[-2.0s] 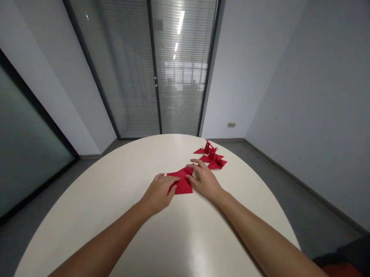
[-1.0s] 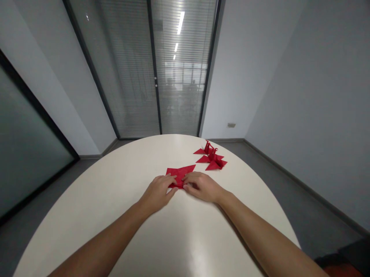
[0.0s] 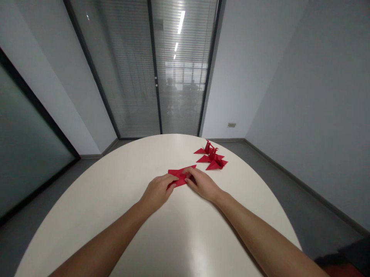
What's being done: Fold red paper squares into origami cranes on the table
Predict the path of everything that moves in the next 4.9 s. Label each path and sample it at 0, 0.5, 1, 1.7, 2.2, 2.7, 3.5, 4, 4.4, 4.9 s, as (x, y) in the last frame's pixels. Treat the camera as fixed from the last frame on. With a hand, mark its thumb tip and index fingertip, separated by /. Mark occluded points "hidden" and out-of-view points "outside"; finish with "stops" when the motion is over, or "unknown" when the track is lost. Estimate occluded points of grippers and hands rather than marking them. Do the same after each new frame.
left hand: (174, 185)/(180, 182) (177, 187)/(183, 184) (172, 189)/(181, 187) (165, 195)/(179, 188) (170, 192)/(179, 190) (173, 184)/(174, 186) (172, 184)/(172, 187) (171, 184)/(176, 181) (176, 188)/(177, 188) (177, 190)/(179, 182)
right hand: (188, 180)/(183, 175) (184, 183)/(179, 183) (183, 191)/(179, 180) (196, 190)/(184, 184) (198, 188)/(182, 184) (194, 187)/(182, 186) (184, 193)/(184, 191) (187, 190)/(180, 190) (188, 192)/(180, 193) (185, 189)/(180, 185)

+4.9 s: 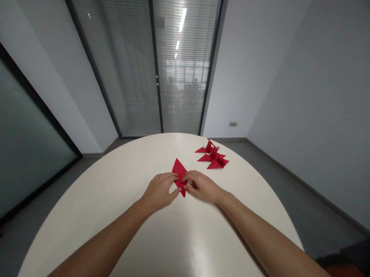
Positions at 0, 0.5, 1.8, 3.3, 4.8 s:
left hand: (179, 189)/(181, 180) (181, 191)/(180, 180) (179, 187)/(180, 175) (171, 178)/(175, 179) (171, 177)/(175, 175)
right hand: (186, 187)/(181, 184) (188, 191)/(180, 181) (185, 182)/(180, 171) (192, 185)/(188, 184) (190, 178)/(188, 175)

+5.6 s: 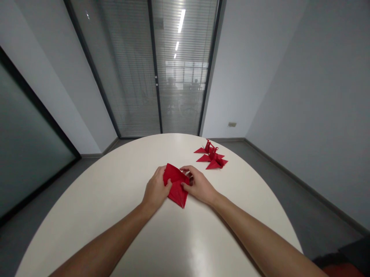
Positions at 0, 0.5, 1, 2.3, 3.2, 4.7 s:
left hand: (166, 180)/(170, 168) (167, 179)/(171, 166) (166, 179)/(170, 175) (174, 186)/(182, 177) (176, 186)/(182, 179) (171, 186)/(179, 185)
right hand: (184, 184)/(180, 171) (183, 181)/(181, 172) (186, 178)/(185, 178) (189, 177)/(185, 168) (183, 187)/(181, 173) (189, 180)/(185, 181)

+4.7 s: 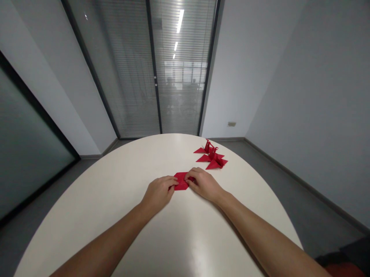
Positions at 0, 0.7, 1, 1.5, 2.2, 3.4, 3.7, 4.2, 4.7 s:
left hand: (172, 187)/(179, 185) (176, 190)/(185, 184) (176, 191)/(183, 186) (177, 188)/(182, 185) (173, 183)/(177, 182) (175, 186)/(177, 184) (174, 187)/(178, 184) (170, 178)/(174, 180) (172, 181)/(175, 180)
right hand: (190, 180)/(186, 181) (185, 187)/(179, 180) (187, 195)/(179, 179) (186, 189)/(182, 186) (188, 190)/(185, 189) (191, 185)/(184, 188) (192, 183)/(184, 184) (192, 185)/(181, 182) (190, 181)/(183, 182)

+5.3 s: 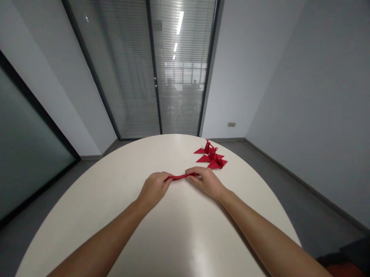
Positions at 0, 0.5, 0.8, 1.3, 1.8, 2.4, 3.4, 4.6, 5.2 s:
left hand: (171, 179)/(174, 179) (169, 174)/(170, 170) (168, 176)/(170, 171) (174, 185)/(180, 184) (179, 188)/(182, 183) (178, 186)/(180, 185) (170, 184)/(176, 187) (180, 191)/(182, 188) (176, 187)/(183, 185)
right hand: (189, 177)/(185, 175) (186, 176)/(186, 176) (187, 181)/(188, 179) (192, 177)/(191, 176) (186, 187)/(180, 185) (188, 185)/(185, 186) (193, 189)/(182, 192) (185, 189)/(182, 191) (188, 182)/(182, 182)

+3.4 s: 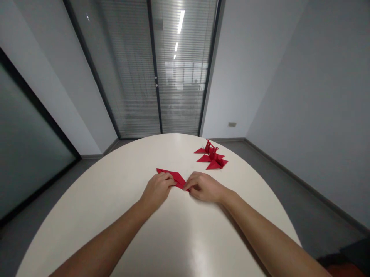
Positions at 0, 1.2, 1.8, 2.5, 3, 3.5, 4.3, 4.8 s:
partly folded red origami paper: (177, 179) (182, 181) (183, 180) (183, 174) (183, 177) (184, 179) (183, 183) (183, 183)
left hand: (171, 184)/(176, 186) (180, 191)/(182, 188) (177, 187)/(183, 184) (177, 187)/(185, 180) (172, 188)/(185, 183) (176, 186)/(184, 183) (174, 186)/(183, 182) (173, 186)/(182, 181)
right hand: (194, 189)/(182, 192) (185, 189)/(182, 191) (188, 182)/(182, 182) (186, 184)/(180, 181) (187, 182)/(183, 182) (187, 181)/(184, 184) (187, 180)/(181, 180) (188, 181)/(180, 179)

